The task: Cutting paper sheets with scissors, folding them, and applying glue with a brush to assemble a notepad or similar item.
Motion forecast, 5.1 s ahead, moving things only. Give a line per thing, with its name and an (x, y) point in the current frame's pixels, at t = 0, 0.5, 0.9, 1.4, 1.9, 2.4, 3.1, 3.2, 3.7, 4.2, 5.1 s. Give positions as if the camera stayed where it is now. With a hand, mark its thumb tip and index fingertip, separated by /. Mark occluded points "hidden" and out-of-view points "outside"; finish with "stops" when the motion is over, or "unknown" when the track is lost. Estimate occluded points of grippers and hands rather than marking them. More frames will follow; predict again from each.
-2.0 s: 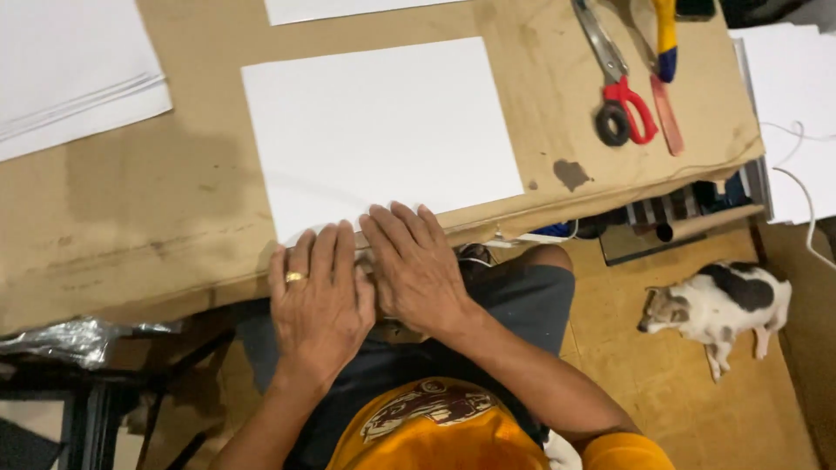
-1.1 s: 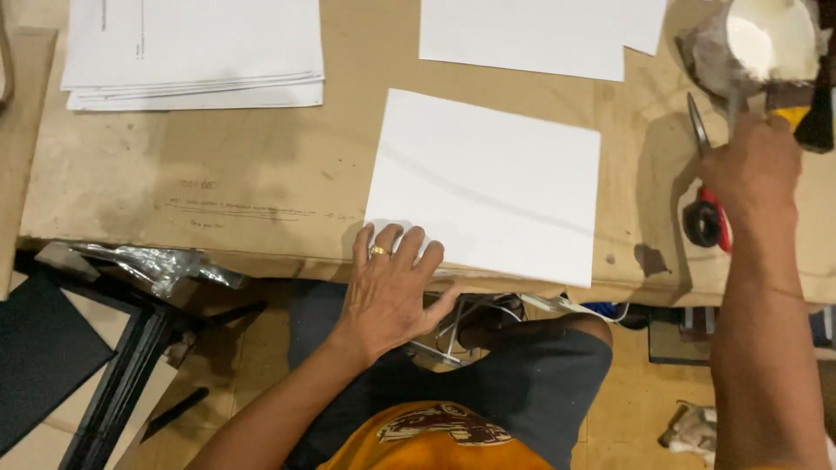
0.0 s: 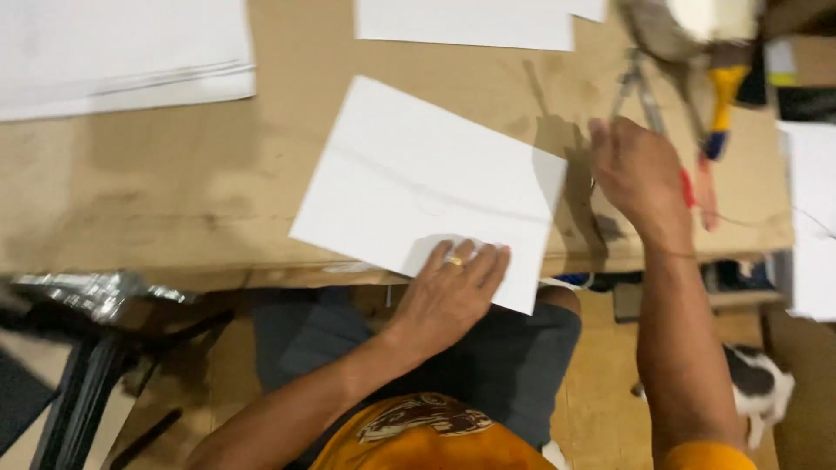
white paper sheet: (431, 193) (459, 182) (445, 209) (457, 203) (444, 201) (454, 202) (465, 221) (465, 222) (487, 221) (496, 235) (492, 242)
clear pen with black cap: (618, 111) (603, 130) stops
left hand: (486, 275)/(504, 248) (524, 193)/(537, 186) (499, 239)/(496, 235) (384, 251)/(411, 212) (392, 272)/(395, 252) (404, 275)/(415, 238) (439, 284)/(448, 279) (452, 285)/(453, 288) (379, 274)/(377, 270) (372, 283)/(363, 285) (412, 290)/(410, 285)
right hand: (594, 125)/(610, 157) (601, 243)/(609, 195) (578, 255)/(562, 250) (525, 288)/(552, 236) (570, 277)/(561, 264) (464, 284)/(472, 258) (490, 282)/(476, 271) (489, 284)/(476, 272) (509, 287)/(495, 276) (429, 299)/(419, 285) (450, 290)/(438, 286)

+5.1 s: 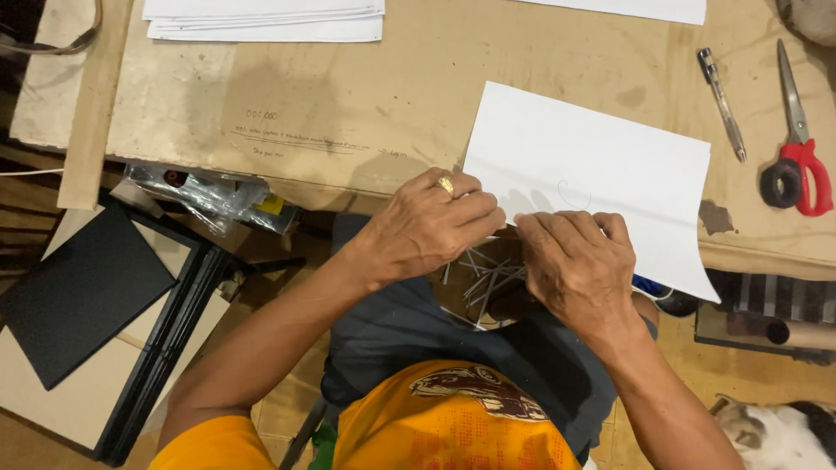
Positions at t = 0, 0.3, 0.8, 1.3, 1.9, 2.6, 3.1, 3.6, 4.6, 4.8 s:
white paper sheet: (585, 187) (584, 185) (585, 188) (587, 189) (584, 193) (563, 167) (585, 153) (441, 171) (561, 191) (563, 194)
red-handled scissors: (798, 138) (798, 138) (798, 138) (798, 138) (798, 138) (798, 138) (798, 138) (787, 200) (609, 376) (606, 372)
left hand: (496, 222)/(494, 220) (495, 224)/(492, 224) (498, 233)/(494, 223) (483, 226)/(479, 223) (491, 238)/(484, 232) (447, 219)/(452, 216) (455, 190)/(489, 165) (426, 239)/(423, 227) (637, 295)/(618, 274) (637, 300)/(626, 285)
right hand: (532, 231)/(520, 226) (529, 237)/(519, 230) (529, 236)/(514, 230) (528, 234)/(516, 232) (521, 242)/(511, 243) (592, 252)/(576, 243) outside (780, 244)/(803, 233) (603, 419)/(566, 421) (599, 415)/(567, 410)

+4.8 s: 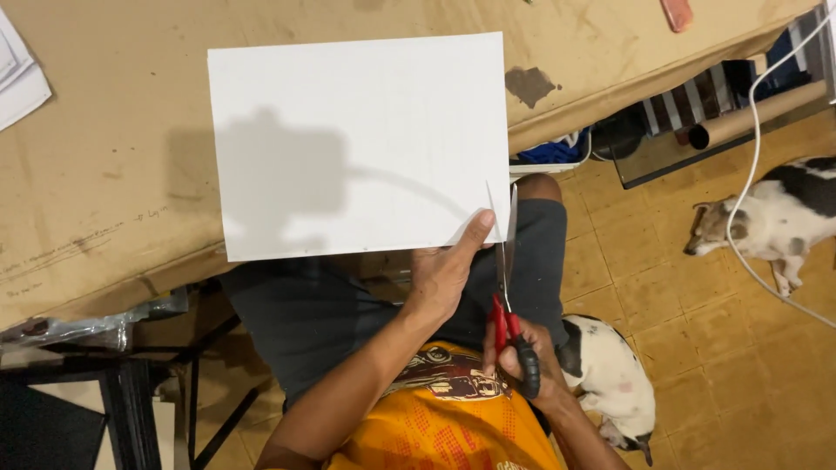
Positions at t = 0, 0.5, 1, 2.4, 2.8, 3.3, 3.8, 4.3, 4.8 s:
white paper sheet: (361, 146) (364, 151) (366, 157) (376, 176) (374, 181) (385, 215) (383, 214) (387, 228) (384, 231)
red-handled scissors: (506, 298) (502, 296) (501, 295) (506, 280) (503, 284) (515, 263) (513, 263) (520, 253) (520, 250)
left hand: (489, 217)/(482, 202) (490, 226)/(487, 222) (489, 228)/(481, 218) (444, 238)/(428, 221) (445, 243)/(433, 237) (451, 283)/(452, 276) (449, 283)/(456, 293) (450, 299)/(426, 344) (449, 302)/(450, 292)
right hand: (502, 352)/(487, 352) (493, 345)/(481, 354) (482, 342)/(486, 355) (480, 325)/(488, 338) (477, 331)/(488, 339) (479, 320)/(477, 316) (475, 329)/(475, 322) (482, 306)/(483, 283) (476, 313)/(480, 287)

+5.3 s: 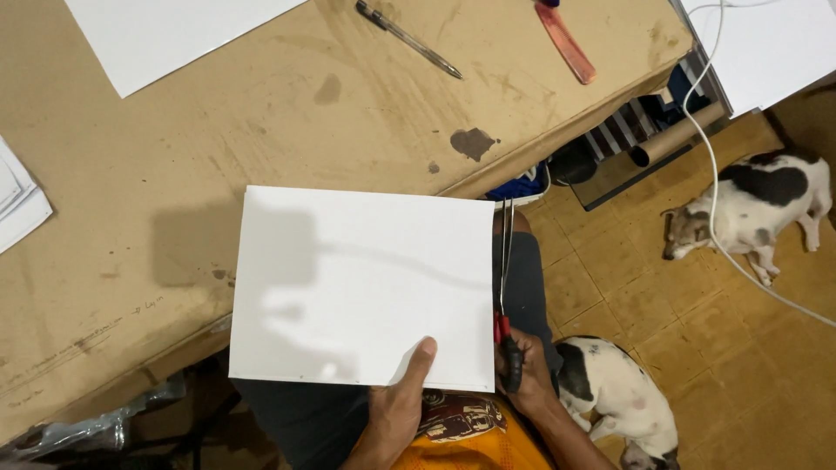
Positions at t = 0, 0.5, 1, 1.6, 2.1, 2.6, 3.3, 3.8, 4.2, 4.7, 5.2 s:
white paper sheet: (366, 289) (366, 291) (366, 292) (363, 292) (360, 270) (365, 288) (362, 294) (367, 293) (366, 294) (273, 224) (327, 210)
red-handled scissors: (503, 307) (494, 305) (494, 304) (492, 304) (493, 309) (492, 297) (491, 300) (495, 302) (496, 300) (513, 306) (491, 331)
left hand: (431, 350)/(435, 342) (429, 350)/(433, 392) (431, 352)/(412, 401) (423, 367)/(411, 388) (421, 324)/(436, 322) (426, 344)/(441, 346) (425, 354)/(435, 351) (430, 349)/(443, 347) (430, 353)/(443, 351) (214, 376)/(253, 306) (397, 284)/(399, 276)
right hand: (487, 351)/(503, 364) (473, 350)/(468, 341) (463, 358)/(462, 329) (467, 351)/(463, 333) (483, 357)/(467, 344) (469, 352)/(464, 327) (464, 346)/(461, 333) (469, 360)/(466, 333) (469, 355)/(464, 339) (494, 338)/(503, 354) (488, 378)/(489, 400)

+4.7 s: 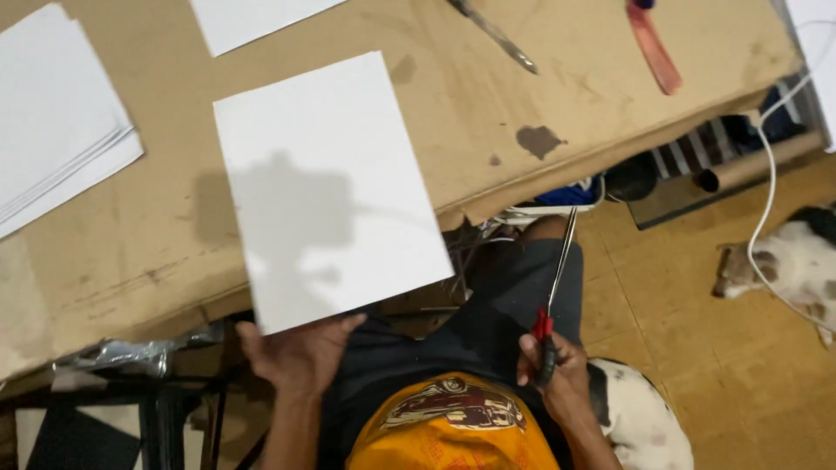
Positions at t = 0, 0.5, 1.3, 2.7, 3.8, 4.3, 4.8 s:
white paper sheet: (329, 191) (382, 185) (406, 180) (405, 180) (418, 213) stops
red-handled scissors: (547, 311) (524, 331) (509, 330) stops
left hand: (257, 323)/(299, 266) (438, 268)/(440, 261) (490, 281)/(478, 258) (491, 276)/(487, 270) (453, 301)/(438, 285) (452, 300)/(442, 290) (446, 303)/(439, 312)
right hand: (523, 340)/(529, 357) (515, 376)/(510, 398) (509, 384)/(497, 396) (497, 379)/(500, 392) (495, 363)/(497, 391) (490, 369)/(505, 381) (490, 371)/(504, 383)

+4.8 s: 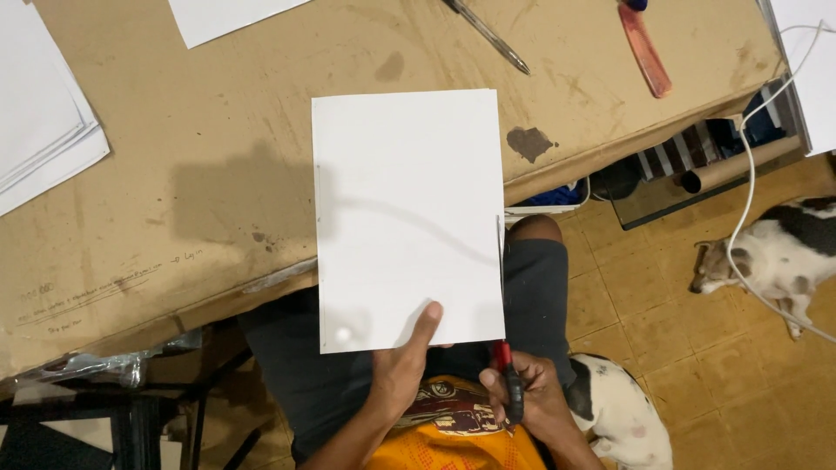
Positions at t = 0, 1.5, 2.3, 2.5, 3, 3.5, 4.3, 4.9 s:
white paper sheet: (409, 219) (407, 257) (411, 263) (411, 263) (417, 277) (416, 288) hidden hidden
red-handled scissors: (503, 329) (502, 314) (503, 306) stops
left hand: (437, 309)/(429, 317) (427, 338)/(395, 313) (432, 343)/(419, 332) (432, 344)/(420, 350) (433, 356)/(393, 350) (433, 369)/(381, 345) unknown
right hand: (481, 376)/(495, 388) (490, 369)/(472, 364) (489, 370)/(475, 364) (484, 374)/(476, 365) (479, 368)/(476, 341) (481, 362)/(476, 344) (476, 355)/(474, 342) (469, 358)/(468, 340)

